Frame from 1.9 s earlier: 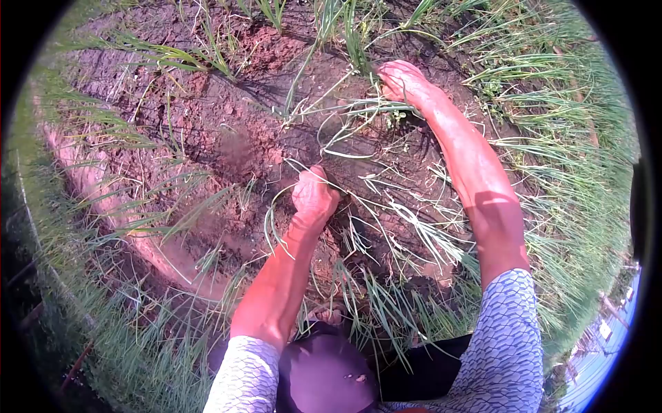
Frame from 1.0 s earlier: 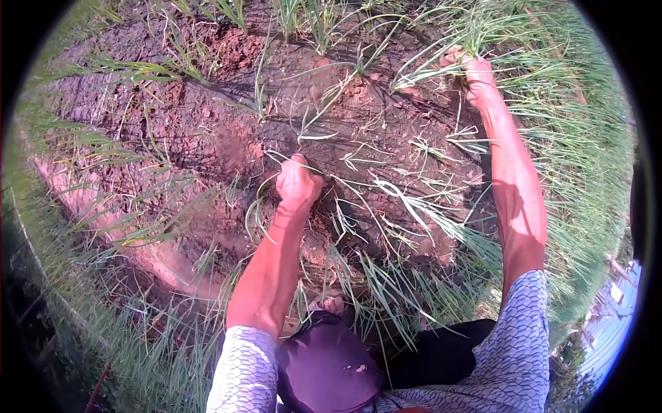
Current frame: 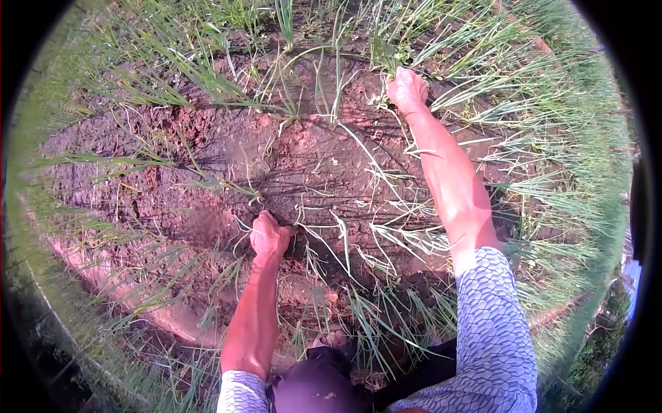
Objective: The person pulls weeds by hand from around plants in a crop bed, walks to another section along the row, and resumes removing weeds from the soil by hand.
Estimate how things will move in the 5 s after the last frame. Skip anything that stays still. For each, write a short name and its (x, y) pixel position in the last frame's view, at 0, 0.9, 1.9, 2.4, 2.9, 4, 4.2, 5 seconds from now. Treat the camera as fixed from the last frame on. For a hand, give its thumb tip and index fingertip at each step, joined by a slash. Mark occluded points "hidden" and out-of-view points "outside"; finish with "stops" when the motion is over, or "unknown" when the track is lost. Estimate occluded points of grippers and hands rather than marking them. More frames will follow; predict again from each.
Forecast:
bunch of grassy and leafy weeds: (388, 60) (411, 72) (451, 98) (459, 135) (452, 128) (421, 111) (382, 98) hidden
left hand: (290, 228)/(271, 224) (287, 229)/(273, 225) (287, 229)/(272, 226) (280, 230)/(270, 226) (290, 229)/(273, 225) (284, 228)/(276, 222) (287, 228)/(273, 223) (297, 222)/(286, 215)
right hand: (393, 80)/(396, 75) (408, 93)/(413, 90) (461, 111)/(462, 109) (466, 147)/(466, 137) (445, 147)/(448, 147) (418, 118)/(414, 114) (390, 108)/(392, 104) (502, 409)/(506, 399)

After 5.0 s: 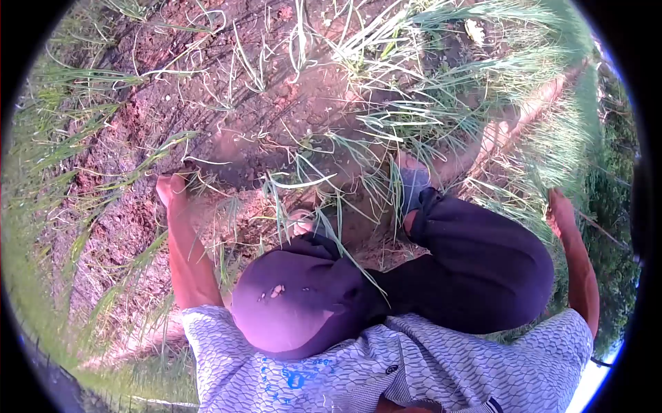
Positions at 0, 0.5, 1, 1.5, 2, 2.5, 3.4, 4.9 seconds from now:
bunch of long green grass weeds: hidden hidden hidden hidden (448, 119) (428, 111) (431, 120) (409, 118)
left hand: (183, 162)/(179, 165) (172, 181)/(170, 177) (170, 209)/(152, 198) (414, 187)/(321, 126) (436, 175)/(388, 122) (420, 181)/(384, 140) (418, 173)/(379, 135) (403, 180)/(372, 143)
right hand: (553, 219)/(552, 204) (504, 192)/(500, 191) (448, 143)/(446, 135) (441, 133)/(438, 126) (452, 120)/(450, 119) (431, 109)/(431, 103) (439, 128)/(436, 119) (417, 120)/(414, 113)

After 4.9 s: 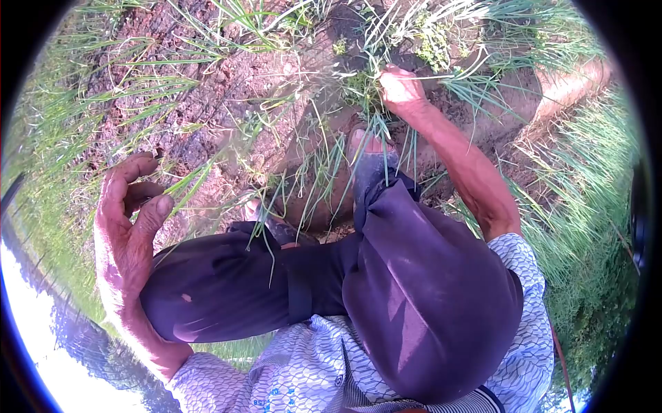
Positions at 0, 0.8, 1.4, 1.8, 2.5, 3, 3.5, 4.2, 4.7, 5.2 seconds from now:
bunch of long green grass weeds: (370, 85) (377, 64) (377, 68) (361, 99) (369, 65) (342, 112) (335, 118) (334, 104) (325, 45) (324, 123)
left hand: (168, 198)/(152, 162) (169, 208)/(153, 171) (167, 211)/(152, 175) (167, 209)/(151, 173) (162, 211)/(148, 175) (168, 211)/(152, 174) (166, 210)/(150, 175) (162, 222)/(147, 185) (167, 219)/(154, 185) (172, 220)/(158, 185)
right hand: (381, 86)/(378, 78) (373, 68)/(373, 69) (380, 67)/(383, 68) (375, 93)/(374, 90) (379, 79)/(375, 73) (362, 95)/(347, 93) (344, 98)/(337, 94) (340, 106)/(335, 96) (342, 61)/(341, 42) (349, 111)/(332, 106)

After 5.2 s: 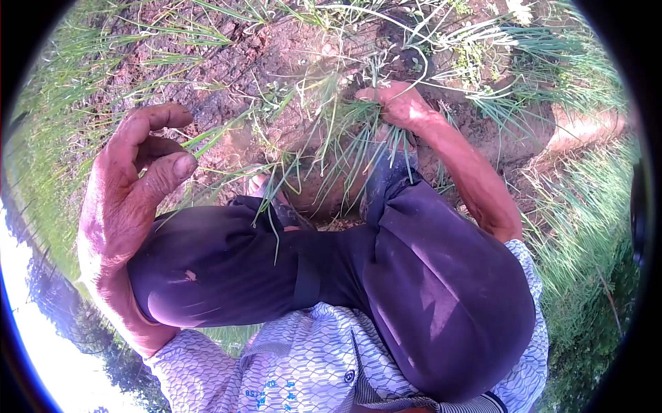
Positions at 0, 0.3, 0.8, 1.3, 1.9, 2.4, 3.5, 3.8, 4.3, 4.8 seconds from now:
bunch of long green grass weeds: (354, 109) (342, 101) (321, 101) (387, 72) (402, 49) (392, 42) (364, 7) outside outside outside
left hand: (197, 159)/(184, 119) (189, 167)/(178, 129) (187, 173)/(178, 133) (196, 168)/(186, 125) (201, 164)/(186, 124) (200, 160)/(188, 123) (181, 171)/(175, 134) (184, 171)/(177, 134) (182, 168)/(174, 135) (175, 166)/(170, 133)
right hand: (380, 103)/(365, 95) (368, 98)/(357, 90) (354, 101)/(342, 94) (416, 82)/(411, 68) (426, 59)/(428, 50) (412, 32)/(410, 20) (379, 13)/(378, 16) outside outside outside

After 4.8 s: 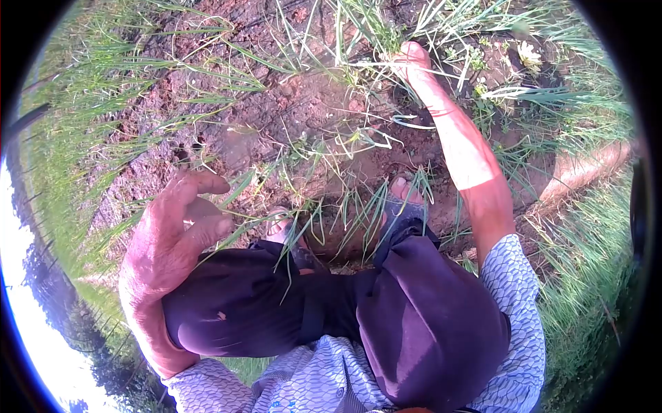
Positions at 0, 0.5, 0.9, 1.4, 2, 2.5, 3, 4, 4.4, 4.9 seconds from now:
bunch of long green grass weeds: (385, 41) (355, 58) (336, 67) (368, 32) (331, 70) (244, 89) (130, 142) (155, 233) (171, 229) (167, 229)
left hand: (232, 225)/(222, 191) (232, 226)/(224, 190) (229, 233)/(219, 193) (223, 245)/(212, 205) (221, 245)/(207, 201) (249, 103)/(232, 67) (145, 150)/(149, 131) (177, 233)/(178, 235) (188, 232)/(190, 234) (189, 230)/(191, 232)
right hand: (389, 52)/(394, 55) (377, 76)/(374, 70) (359, 88)/(351, 80) (357, 62)/(353, 61) (360, 77)/(356, 68) (301, 108)/(300, 100) (349, 215)/(347, 206) (342, 168)/(341, 165) (366, 196)/(365, 189) (366, 180)/(369, 178)

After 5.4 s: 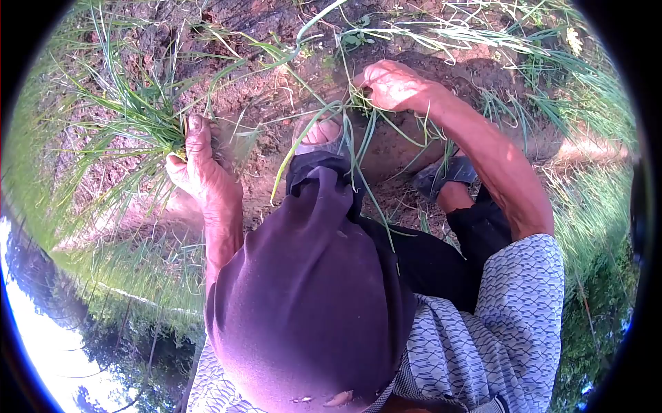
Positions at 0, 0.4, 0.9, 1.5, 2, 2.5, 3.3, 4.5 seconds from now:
bunch of long green grass weeds: (155, 122) (161, 118) (162, 113) (165, 107) (165, 107) (166, 104) (166, 105) (156, 110)
left hand: (196, 119)/(195, 124) (195, 117)/(198, 119) (201, 115)/(198, 116) (203, 108)/(204, 114) (201, 108)/(203, 113) (201, 107)/(204, 113) (199, 106)/(202, 113) (194, 112)/(195, 119)
right hand: (369, 96)/(362, 87) (368, 105)/(360, 98) (366, 67)/(362, 65) (372, 33)/(368, 34) (365, 31)/(368, 15) (358, 25)/(355, 11) (370, 29)/(368, 26) (314, 47)/(307, 42)

